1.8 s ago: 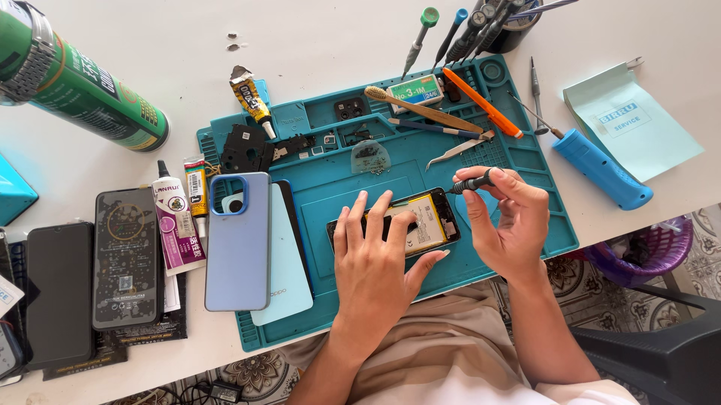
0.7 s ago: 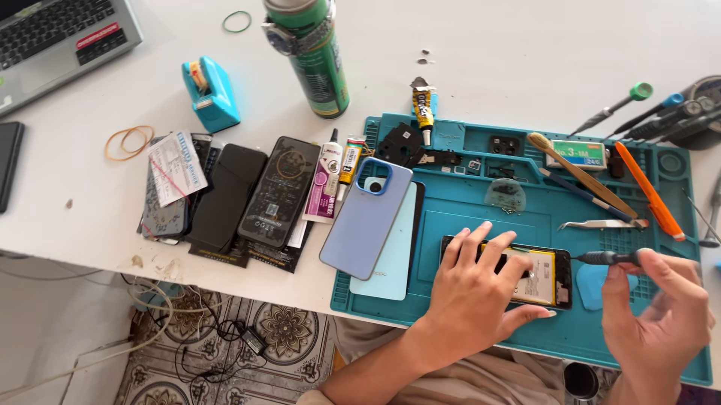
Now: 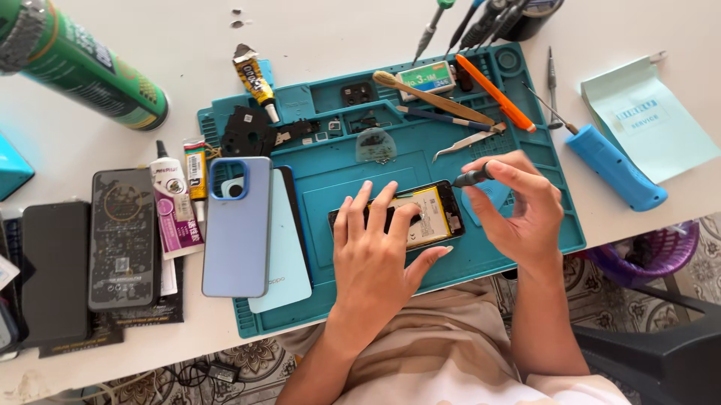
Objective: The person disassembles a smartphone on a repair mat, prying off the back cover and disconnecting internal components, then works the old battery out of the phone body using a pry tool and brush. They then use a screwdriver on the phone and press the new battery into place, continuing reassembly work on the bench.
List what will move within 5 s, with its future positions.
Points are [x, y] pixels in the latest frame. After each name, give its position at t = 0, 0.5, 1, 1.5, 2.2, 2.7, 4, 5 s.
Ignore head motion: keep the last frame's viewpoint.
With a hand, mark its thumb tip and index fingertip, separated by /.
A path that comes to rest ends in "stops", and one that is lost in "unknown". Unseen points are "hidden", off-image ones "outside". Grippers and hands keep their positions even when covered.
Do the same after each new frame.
gray precision screwdriver: [472, 178] [478, 175] [472, 168] [460, 175] [487, 170] [464, 181] [441, 151] [454, 192]
opened smartphone with yellow-edged battery: [397, 220] [396, 220] [397, 217] [397, 219] [398, 218] [398, 218] [398, 215] [373, 202]
left hand: [445, 247]/[411, 210] [446, 247]/[409, 208] [447, 246]/[413, 207] [446, 248]/[412, 207] [448, 247]/[413, 206] [449, 247]/[413, 207] [438, 237]/[416, 203] [404, 221]/[397, 214]
right hand: [463, 190]/[494, 162] [462, 186]/[498, 165] [469, 176]/[499, 152] [456, 184]/[474, 166] [476, 177]/[516, 161] [456, 193]/[476, 173] [446, 158]/[477, 148] [460, 195]/[499, 170]

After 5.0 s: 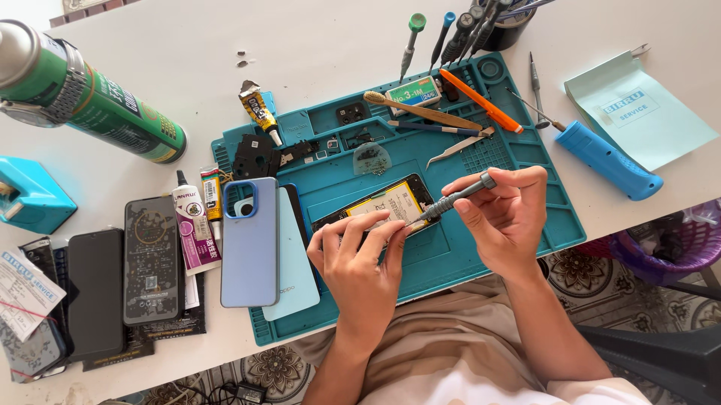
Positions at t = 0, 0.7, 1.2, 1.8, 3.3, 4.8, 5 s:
gray precision screwdriver: [453, 199] [446, 203] [441, 208] [447, 212] [447, 213] [458, 212] [454, 215]
left hand: [406, 231]/[399, 224] [407, 231]/[395, 229] [405, 234]/[395, 231] [410, 235]/[393, 234] [408, 234]/[396, 235] [440, 253]/[408, 220] [440, 253]/[408, 220]
right hand: [459, 202]/[493, 174] [452, 207]/[486, 180] [444, 215]/[480, 184] [444, 224]/[486, 189] [445, 222]/[486, 190] [445, 224]/[469, 200] [446, 225]/[466, 202]

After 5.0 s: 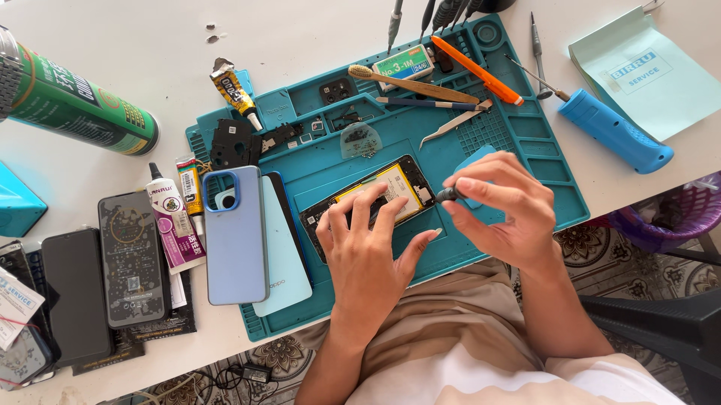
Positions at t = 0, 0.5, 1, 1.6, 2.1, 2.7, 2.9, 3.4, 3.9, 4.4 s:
gray precision screwdriver: [449, 194] [452, 193] [450, 189] [451, 193] [453, 194] [453, 193] [455, 196] [455, 197] [460, 190] [470, 162]
right hand: [441, 204]/[462, 180] [442, 205]/[462, 182] [445, 206]/[463, 185] [432, 209]/[457, 180] [439, 206]/[467, 182] [443, 207]/[464, 179] [455, 211]/[477, 188] [443, 214]/[469, 192] [452, 215]/[479, 182] [473, 172]/[499, 134]

